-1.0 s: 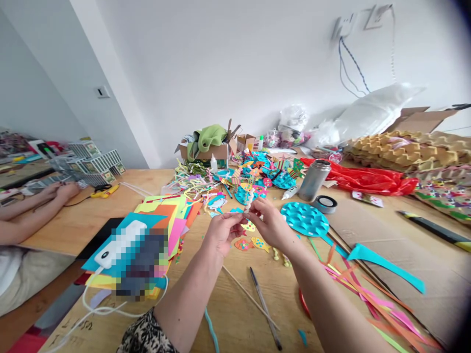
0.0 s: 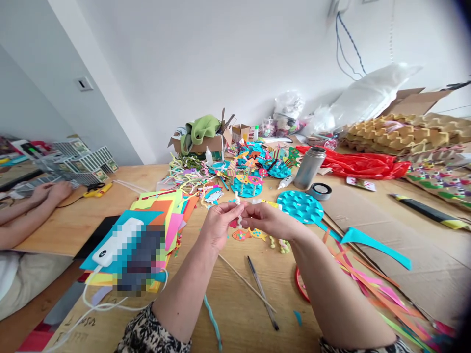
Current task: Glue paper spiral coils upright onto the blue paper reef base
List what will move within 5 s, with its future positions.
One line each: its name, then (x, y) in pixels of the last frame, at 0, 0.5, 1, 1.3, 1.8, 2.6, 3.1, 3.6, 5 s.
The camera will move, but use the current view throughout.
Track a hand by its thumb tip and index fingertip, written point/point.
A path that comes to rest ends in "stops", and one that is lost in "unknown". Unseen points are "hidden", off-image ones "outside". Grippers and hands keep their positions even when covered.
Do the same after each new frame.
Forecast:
white paper spiral coil: (238, 209) (247, 210) (264, 220) (272, 236) (268, 237) (259, 239) stops
thin blue paper strip: (213, 322) (213, 322) (213, 322) (213, 322) (213, 322) (217, 292) (232, 233) (224, 210) (216, 192)
left hand: (247, 207)/(247, 208) (257, 215)/(251, 219) (248, 206)/(246, 201) (244, 206)/(243, 202) (203, 190)/(198, 185) (205, 188)/(204, 186) (237, 204)/(234, 201) (226, 198)/(225, 197) (201, 189)/(196, 191)
right hand: (239, 224)/(243, 230) (248, 202)/(249, 206) (262, 205)/(263, 209) (268, 219)/(271, 225) (229, 239)/(229, 243) (215, 277)/(219, 280) (231, 226)/(239, 235) (227, 224)/(237, 233) (231, 254)/(233, 259)

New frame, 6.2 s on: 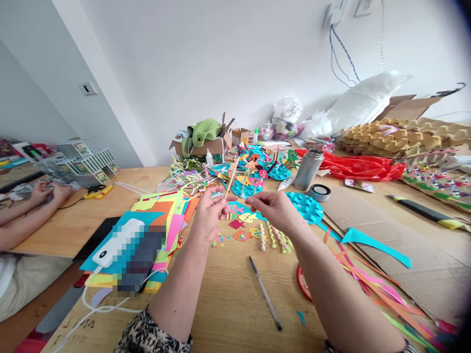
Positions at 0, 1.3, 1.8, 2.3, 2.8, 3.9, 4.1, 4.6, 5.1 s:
thin blue paper strip: (237, 199) (238, 200) (235, 201) (239, 200) (256, 208) (243, 202) (243, 199) (242, 205) (245, 204)
thin wooden stick: (231, 182) (229, 189) (213, 181) (218, 191) (226, 193) (212, 173) (259, 187) (283, 187) (284, 185)
left hand: (231, 200)/(225, 191) (230, 199)/(230, 193) (225, 196)/(221, 191) (227, 195)/(221, 193) (218, 191)/(205, 187) (235, 195)/(232, 200) (242, 201)/(240, 199) (240, 202)/(236, 197) (239, 203)/(241, 195)
right hand: (245, 199)/(250, 211) (246, 207)/(248, 213) (233, 206)/(239, 210) (240, 199)/(246, 204) (244, 197)/(251, 203) (246, 199)/(245, 206) (247, 198)/(244, 204) (240, 203)/(237, 206) (244, 198)/(244, 207)

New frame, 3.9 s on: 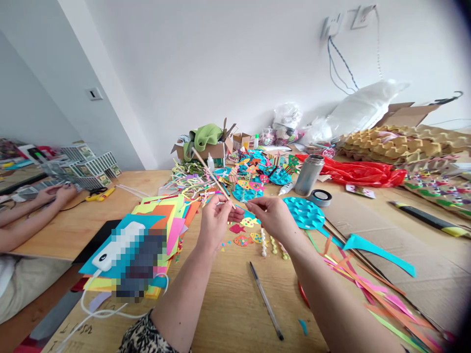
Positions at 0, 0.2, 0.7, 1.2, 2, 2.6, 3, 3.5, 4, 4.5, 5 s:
thin blue paper strip: (244, 206) (244, 203) (243, 209) (246, 209) (241, 209) (239, 209) (238, 210) (238, 208) (259, 223) (264, 218) (239, 206)
thin wooden stick: (213, 177) (260, 191) (284, 192) (284, 190) (275, 195) (279, 200) (272, 196) (270, 192) (293, 215) (289, 229) (276, 186)
left hand: (236, 199)/(233, 204) (243, 206)/(241, 203) (240, 207)/(237, 201) (239, 207)/(242, 199) (239, 207)/(242, 202) (238, 206)/(236, 201) (234, 203)/(232, 201) (236, 202)/(233, 203) (239, 206)/(236, 203) (238, 210)/(238, 204) (233, 201)/(227, 199)
right hand: (247, 204)/(245, 210) (248, 203)/(245, 209) (241, 208)/(237, 210) (244, 202)/(245, 211) (241, 210)/(239, 212) (239, 210)/(235, 210) (236, 215)/(231, 213) (237, 212)/(235, 217) (244, 210)/(243, 215) (262, 203)/(261, 203) (244, 207)/(244, 206)

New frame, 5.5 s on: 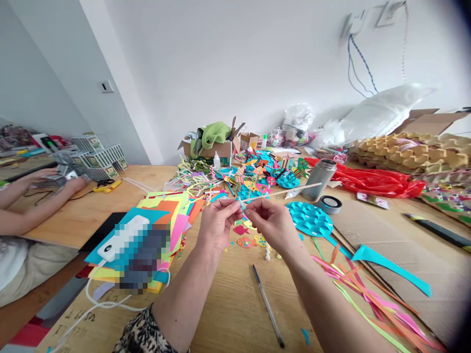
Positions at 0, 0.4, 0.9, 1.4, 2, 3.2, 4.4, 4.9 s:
thin blue paper strip: (244, 208) (245, 207) (248, 208) (248, 208) (248, 209) (247, 211) (253, 216) (253, 214)
thin wooden stick: (280, 192) (284, 192) (289, 197) (289, 195) (282, 188) (276, 184) (274, 184) (277, 179)
left hand: (244, 204)/(237, 202) (245, 204)/(238, 204) (248, 207)/(247, 200) (244, 207)/(253, 201) (242, 208)/(252, 203) (244, 208)/(247, 205) (249, 211)/(250, 208) (245, 212)/(249, 206)
right hand: (243, 211)/(246, 213) (245, 207)/(243, 213) (249, 209)/(244, 211) (249, 210)/(244, 211) (249, 209)/(248, 215) (248, 209)/(247, 212) (252, 209)/(250, 212) (253, 208)/(249, 209)

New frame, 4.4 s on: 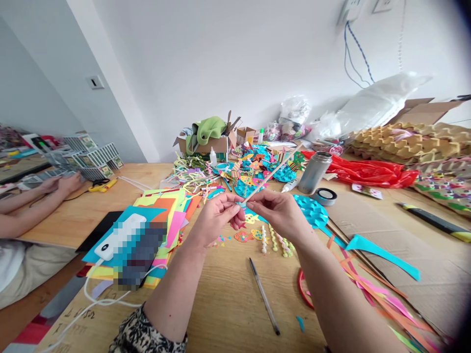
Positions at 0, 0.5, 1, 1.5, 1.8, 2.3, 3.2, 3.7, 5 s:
thin blue paper strip: (248, 210) (248, 209) (246, 206) (250, 210) (248, 209) (250, 208) (253, 181) (251, 197) (271, 191)
thin wooden stick: (268, 177) (271, 172) (274, 179) (283, 177) (290, 184) (268, 173) (253, 176) (265, 177) (272, 160)
right hand: (246, 204)/(245, 206) (247, 203)/(244, 204) (245, 203)/(243, 204) (248, 204)/(246, 207) (249, 209)/(247, 213) (249, 204)/(248, 193) (250, 202)/(253, 209) (245, 201)/(248, 212) (251, 198)/(259, 209)

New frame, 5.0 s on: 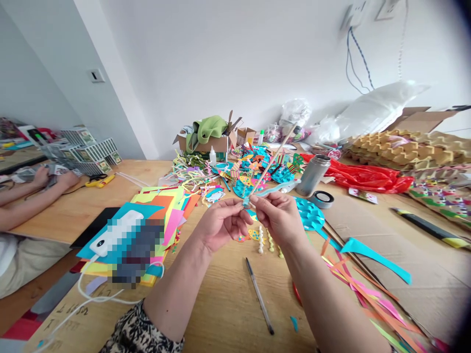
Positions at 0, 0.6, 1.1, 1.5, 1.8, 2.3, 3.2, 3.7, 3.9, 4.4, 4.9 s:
thin blue paper strip: (271, 191) (267, 194) (264, 194) (262, 193) (259, 193) (264, 192) (261, 194) (265, 194) (265, 194) (262, 197) (262, 198)
thin wooden stick: (272, 161) (267, 160) (260, 160) (246, 165) (249, 172) (255, 162) (253, 169) (263, 167) (261, 165) (252, 171) (248, 169)
left hand: (246, 205)/(247, 208) (241, 206)/(242, 200) (241, 205)/(242, 204) (247, 209)/(246, 208) (246, 214)/(248, 214) (251, 209)/(243, 206) (247, 212)/(249, 213) (253, 207)/(242, 204) (252, 205)/(243, 204) (247, 215)/(248, 214) (253, 211)/(242, 204)
right hand: (250, 198)/(258, 209) (242, 199)/(246, 211) (240, 202)/(247, 211) (242, 206)/(248, 209) (248, 206)/(251, 213) (242, 204)/(247, 206) (247, 205)/(251, 212) (243, 203)/(246, 210) (244, 200)/(246, 204) (247, 207)/(248, 211) (243, 202)/(246, 205)

